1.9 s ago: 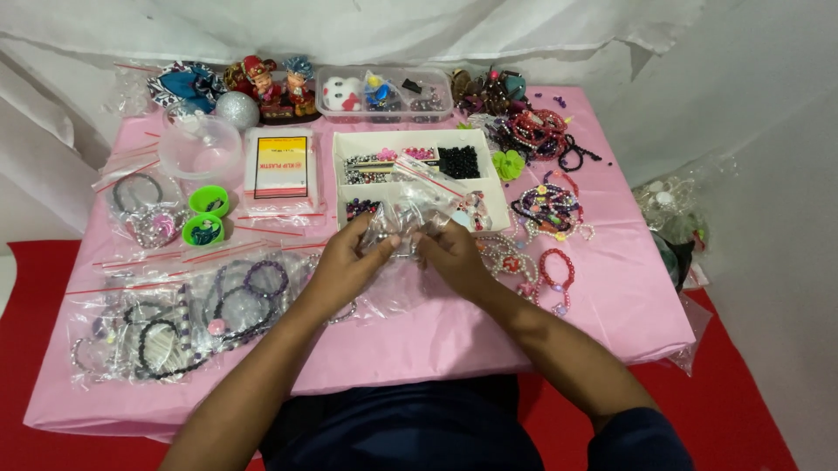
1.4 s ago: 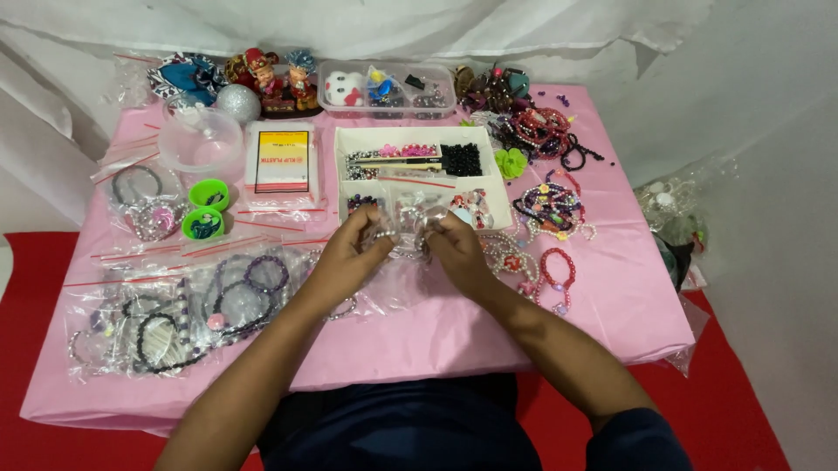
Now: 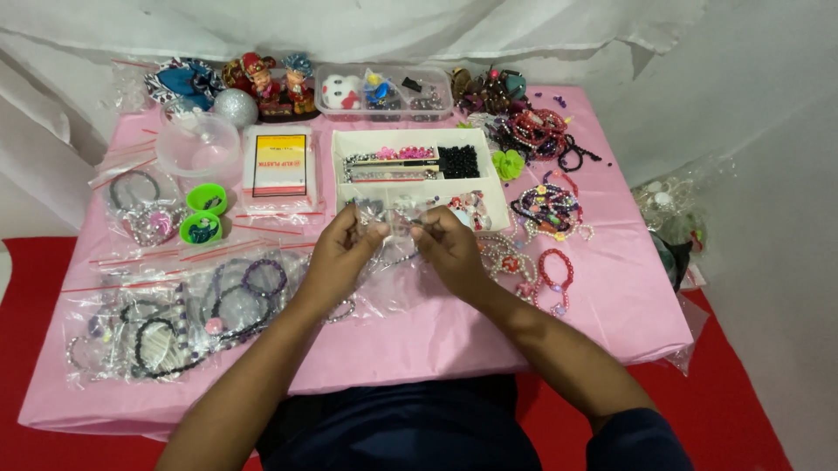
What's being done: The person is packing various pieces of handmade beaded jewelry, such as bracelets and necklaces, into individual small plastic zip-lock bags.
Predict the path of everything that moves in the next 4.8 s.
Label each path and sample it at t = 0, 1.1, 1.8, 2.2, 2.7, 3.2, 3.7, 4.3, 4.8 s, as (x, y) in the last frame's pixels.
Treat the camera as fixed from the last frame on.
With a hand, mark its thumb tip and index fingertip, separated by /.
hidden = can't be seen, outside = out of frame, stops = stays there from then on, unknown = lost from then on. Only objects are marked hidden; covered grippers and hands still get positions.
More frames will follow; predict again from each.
zip-lock bag with silver beaded jewelry: (397, 220) (281, 288) (244, 296) (262, 291) stops
clear zip-lock bag with red seal: (392, 284) (392, 284) (392, 284) (392, 284) (392, 284) (414, 277) (439, 279) (429, 190) (408, 217)
left hand: (382, 235)/(376, 237) (252, 292)/(241, 269) (274, 332)/(276, 280) (338, 328)/(350, 305) (362, 333)/(379, 323) (385, 331)/(384, 319) (378, 304)/(388, 275) (385, 204)/(375, 182) (411, 234)/(403, 222)
right hand: (415, 231)/(418, 236) (323, 276)/(323, 274) (318, 286)/(318, 287) (395, 319)/(394, 283) (404, 316)/(399, 301) (445, 273)/(437, 276) (459, 258)/(457, 255) (471, 183)/(490, 165) (407, 239)/(407, 233)

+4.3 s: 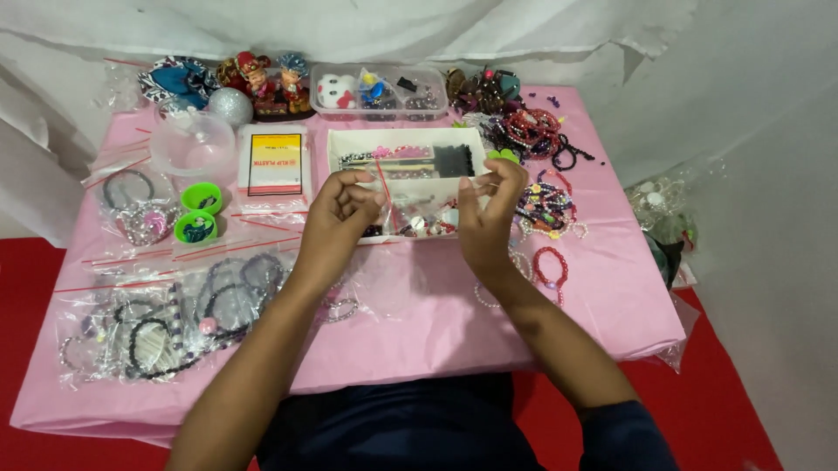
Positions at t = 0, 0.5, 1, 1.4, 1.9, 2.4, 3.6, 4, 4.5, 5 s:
clear zip-lock bag with red seal: (426, 187) (404, 213) (401, 212) (400, 213) (396, 215) (398, 216) (409, 224) (407, 218) (412, 212) (394, 200)
left hand: (382, 199)/(372, 178) (408, 230)/(400, 218) (414, 233)/(407, 219) (413, 230)/(404, 219) (415, 229)/(412, 221) (422, 231)/(418, 223) (413, 232)/(413, 228) (397, 218)/(388, 212) (421, 239)/(416, 239) (366, 197)/(351, 170)
right hand: (467, 179)/(486, 161) (404, 235)/(404, 229) (407, 233)/(407, 215) (411, 235)/(406, 212) (400, 246)/(399, 223) (405, 238)/(401, 224) (423, 219)/(413, 223) (428, 221)/(406, 223) (407, 229)/(429, 234) (420, 228)/(421, 224)

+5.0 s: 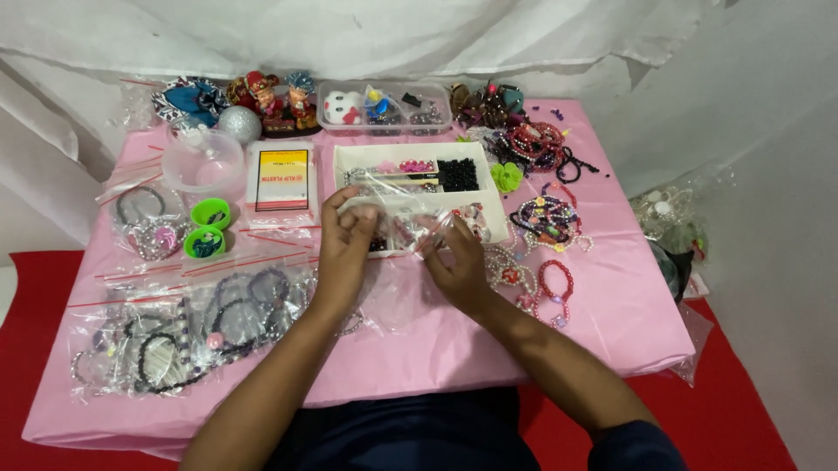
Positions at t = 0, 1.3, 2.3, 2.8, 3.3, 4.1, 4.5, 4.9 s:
clear zip-lock bag with red seal: (397, 216) (405, 257) (401, 290) (391, 293) stops
white pearl necklace with colored charms: (508, 271) (508, 271) (508, 271) (508, 271) (519, 272) (561, 265) (545, 267) (538, 274)
left hand: (369, 214)/(354, 187) (425, 269)/(418, 230) (415, 325)/(403, 272) (415, 323)/(409, 298) (464, 375)/(471, 363) (522, 282)/(515, 268) (471, 242)/(485, 246) (470, 240)/(486, 241)
right hand: (423, 243)/(423, 239) (422, 248)/(419, 264) (480, 215)/(462, 218) (593, 216)/(579, 223) (514, 276)/(514, 265) (565, 248)/(553, 243) (584, 258)/(574, 239) (560, 283)/(557, 252)

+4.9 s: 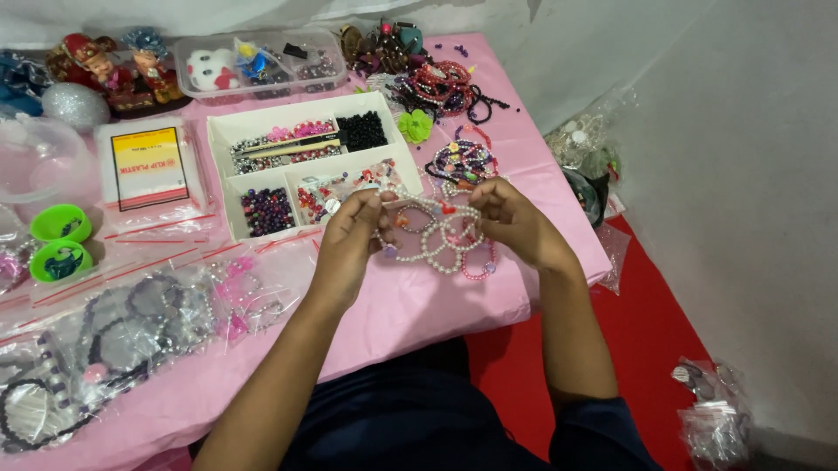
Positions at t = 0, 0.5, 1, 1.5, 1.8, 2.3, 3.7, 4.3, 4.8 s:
clear zip-lock bag with red seal: (291, 273) (291, 273) (291, 273) (291, 273) (291, 273) (291, 273) (310, 285) (322, 279) (318, 278)
white pearl necklace with colored charms: (433, 229) (412, 227) (396, 263) (323, 286) (316, 304) (299, 297) (306, 260) (163, 326) (276, 267)
left hand: (374, 201)/(393, 199) (381, 203)/(396, 199) (379, 218)/(409, 214) (266, 271)/(294, 253) (265, 303)/(278, 290) (271, 311)/(269, 305) (350, 308)/(306, 256) (373, 298)/(319, 252) (364, 307)/(301, 245)
right hand: (480, 229)/(473, 197) (484, 217)/(475, 197) (427, 252)/(417, 258) (384, 272)/(378, 271) (410, 252)/(393, 250) (390, 262)/(380, 260) (419, 179)/(404, 180) (361, 175)/(351, 182) (369, 175)/(357, 180)

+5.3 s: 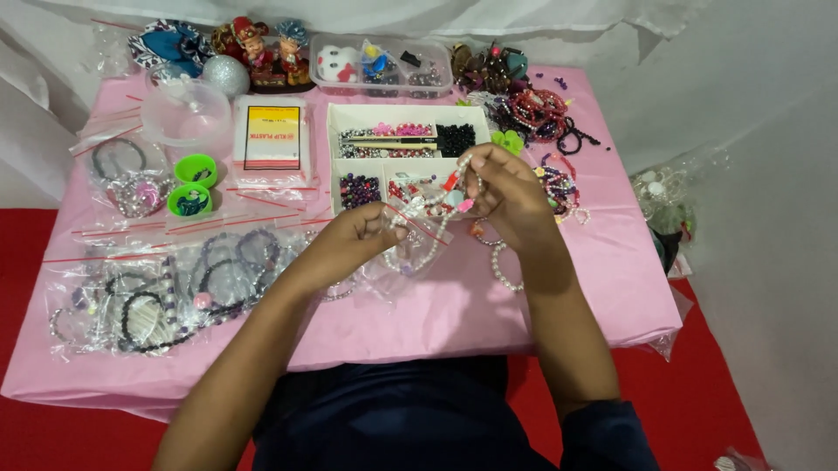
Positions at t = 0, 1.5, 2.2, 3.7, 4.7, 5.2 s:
clear zip-lock bag with red seal: (403, 251) (395, 252) (391, 252) (384, 261) (381, 255) (402, 230)
white pearl necklace with colored charms: (432, 216) (408, 241) (402, 239) (389, 257) (382, 257) (403, 234)
left hand: (398, 237)/(403, 229) (394, 223)/(394, 219) (393, 227)/(394, 222) (402, 240)/(404, 222) (395, 223)/(386, 209) (401, 237)/(401, 225)
right hand: (481, 161)/(466, 163) (442, 187)/(436, 190) (426, 208)/(421, 196) (408, 221)/(405, 212) (399, 227)/(394, 220) (423, 197)/(418, 199)

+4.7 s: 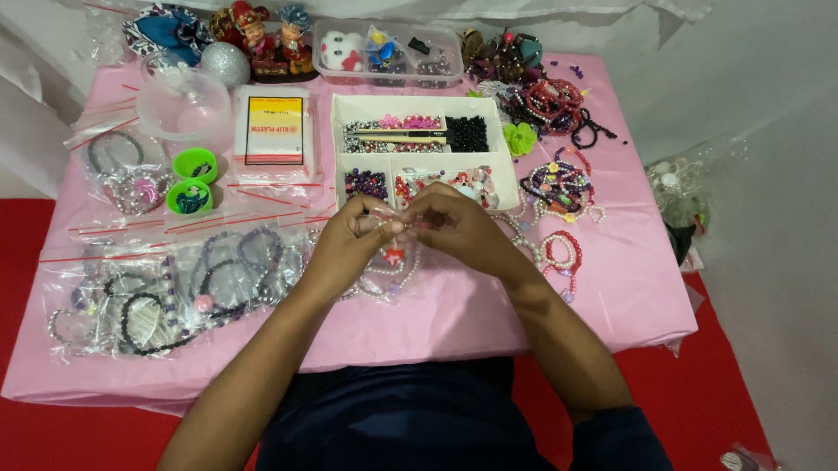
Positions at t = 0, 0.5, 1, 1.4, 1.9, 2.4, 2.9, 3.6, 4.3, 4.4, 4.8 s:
clear zip-lock bag with red seal: (389, 259) (411, 232) (412, 234) (408, 230) (413, 226) (410, 225) (417, 221) (410, 212) (420, 220) (419, 225) (409, 249)
white pearl necklace with colored charms: (390, 262) (412, 237) (410, 239) (407, 236) (413, 232) (410, 233) (415, 228) (410, 218) (420, 227) (419, 235) (410, 257)
left hand: (404, 226)/(395, 210) (411, 241)/(410, 227) (421, 268)/(417, 238) (413, 271)/(414, 250) (415, 242)/(415, 216) (396, 224)/(396, 222) (401, 225)/(400, 209) (386, 218)/(390, 212) (395, 223)/(399, 212) (397, 222)/(405, 207) (394, 227)/(395, 215)
right hand: (409, 230)/(403, 222) (434, 199)/(429, 200) (430, 207)/(425, 201) (429, 209)/(429, 195) (443, 193)/(429, 191) (433, 200)/(431, 189) (440, 194)/(436, 213) (441, 196)/(434, 183) (439, 190)/(442, 180) (437, 194)/(440, 185) (420, 228)/(419, 208)

